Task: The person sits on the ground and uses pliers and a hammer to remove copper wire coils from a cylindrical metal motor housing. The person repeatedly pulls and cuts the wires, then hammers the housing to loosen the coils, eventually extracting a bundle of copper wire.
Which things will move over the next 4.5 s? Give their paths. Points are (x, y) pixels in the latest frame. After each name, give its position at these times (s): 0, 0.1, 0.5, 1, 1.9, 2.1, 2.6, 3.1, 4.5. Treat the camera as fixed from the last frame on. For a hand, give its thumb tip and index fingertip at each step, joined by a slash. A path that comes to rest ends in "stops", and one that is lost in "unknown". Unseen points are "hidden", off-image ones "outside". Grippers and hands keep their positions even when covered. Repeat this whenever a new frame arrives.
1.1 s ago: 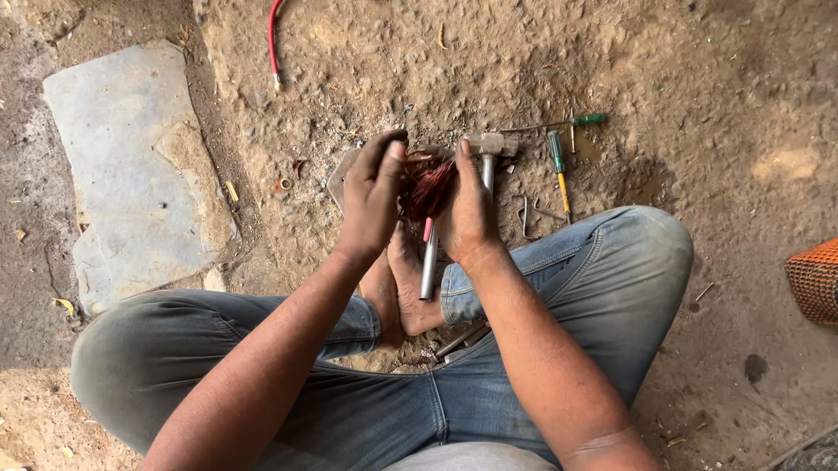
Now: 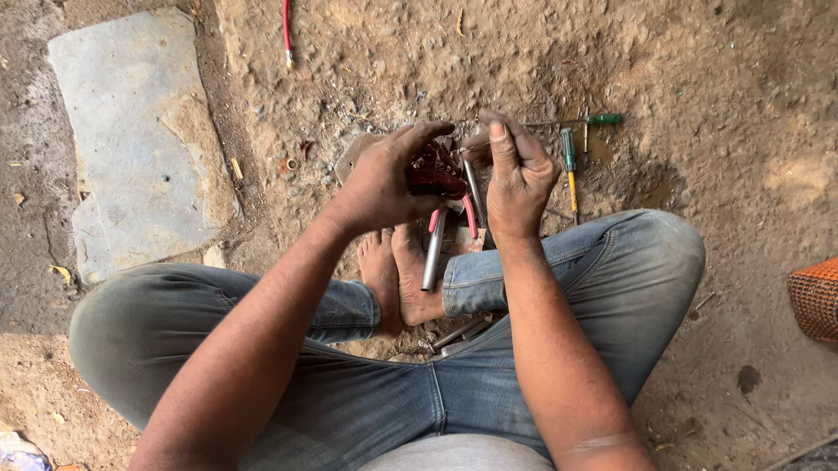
bundle of copper wire: (432, 171) (431, 171) (435, 161) (357, 96) (329, 84) (345, 91) (313, 88) (348, 91) (435, 148)
left hand: (449, 209)/(445, 120) (451, 210)/(450, 120) (436, 182)/(437, 111) (339, 80)/(364, 76) (304, 57)/(301, 58) (337, 77)/(308, 68) (301, 69)/(283, 67) (319, 68)/(333, 51) (405, 115)/(401, 132)
right hand: (496, 131)/(487, 118) (499, 128)/(491, 114) (449, 148)/(456, 153) (493, 136)/(483, 142) (459, 177)/(457, 174) (436, 188)/(443, 165) (371, 262)/(370, 260) (438, 181)/(447, 155) (433, 173)/(441, 149)

